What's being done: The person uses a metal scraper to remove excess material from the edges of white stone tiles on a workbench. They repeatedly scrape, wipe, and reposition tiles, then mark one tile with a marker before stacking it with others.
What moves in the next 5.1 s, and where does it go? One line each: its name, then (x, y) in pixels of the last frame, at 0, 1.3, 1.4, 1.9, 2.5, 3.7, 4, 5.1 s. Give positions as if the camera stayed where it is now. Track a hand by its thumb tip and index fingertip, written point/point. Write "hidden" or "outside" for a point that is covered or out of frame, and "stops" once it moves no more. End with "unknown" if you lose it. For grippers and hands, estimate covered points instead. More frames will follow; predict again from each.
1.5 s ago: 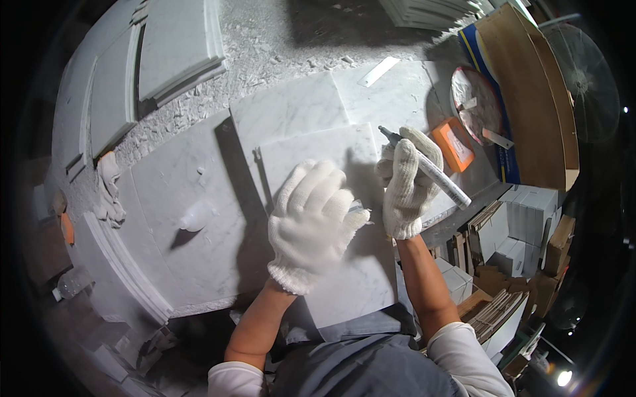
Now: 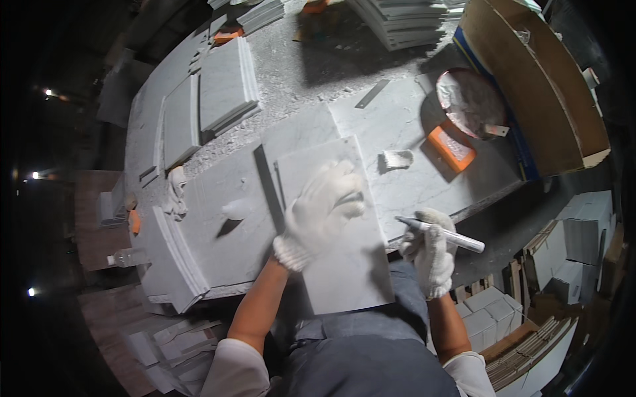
white marker pen: (440, 233) (415, 157) (415, 165) stops
white marble tile: (333, 226) (341, 225) (341, 225) (340, 225) (346, 217) (335, 171) (308, 107) (288, 62)
left hand: (356, 207)/(356, 181) (367, 167)/(354, 140) (367, 167)/(355, 140) (298, 195)/(289, 180) (302, 277)/(310, 283) (310, 260)/(309, 241) (266, 196)/(265, 179) (235, 244)/(217, 236)
right hand: (430, 223)/(419, 209) (418, 178)/(433, 157) (418, 179)/(433, 157) (410, 223)/(417, 202) (406, 273)/(393, 291) (375, 264)/(374, 257) (352, 129)/(347, 125) (296, 51)/(301, 61)

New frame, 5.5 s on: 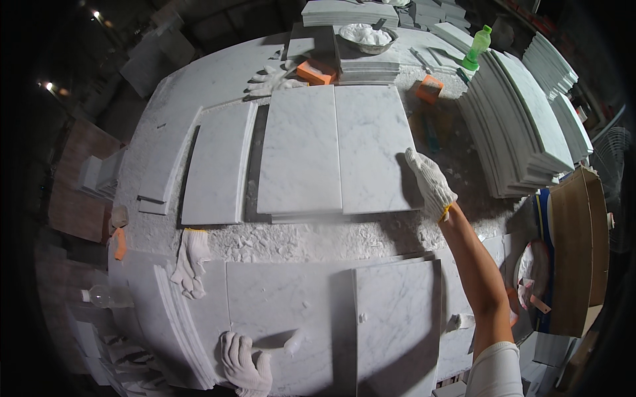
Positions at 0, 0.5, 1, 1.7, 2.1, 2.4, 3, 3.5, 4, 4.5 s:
white marble tile: (376, 148) (376, 148) (376, 147) (376, 142) (375, 140) (375, 140) (379, 136) (282, 149) (213, 166) (217, 160)
right hand: (408, 150)/(399, 158) (411, 149)/(402, 158) (411, 154)/(402, 161) (419, 145)/(409, 153) (414, 146)/(407, 153) (415, 147)/(408, 154) (423, 137)/(410, 143) (318, 148)/(314, 155) (247, 157)/(238, 167) (228, 143)/(236, 134)

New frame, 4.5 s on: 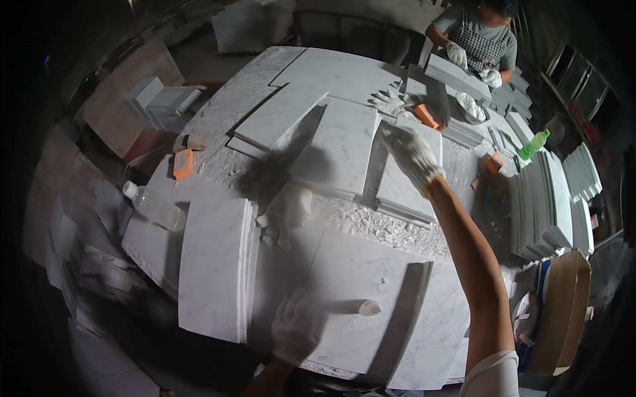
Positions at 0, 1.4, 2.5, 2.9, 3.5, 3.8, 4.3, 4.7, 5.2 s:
white marble tile: (437, 328) (437, 328) (428, 333) (432, 336) (436, 340) (413, 357) (215, 289) (208, 280) (208, 286)
left hand: (321, 314)/(315, 299) (444, 380)/(451, 347) (386, 355)/(372, 336) (393, 355)/(384, 350) (405, 368)/(388, 346) (349, 393)/(332, 361) (182, 291)/(184, 278) (176, 274)/(178, 270) (153, 268)/(155, 266)
right hand: (386, 137)/(382, 132) (463, 388)/(460, 378) (416, 394)/(421, 379) (418, 392)/(421, 378) (428, 394)/(426, 383) outside (393, 392)/(386, 379) (383, 389)/(378, 376) (383, 389)/(378, 376)

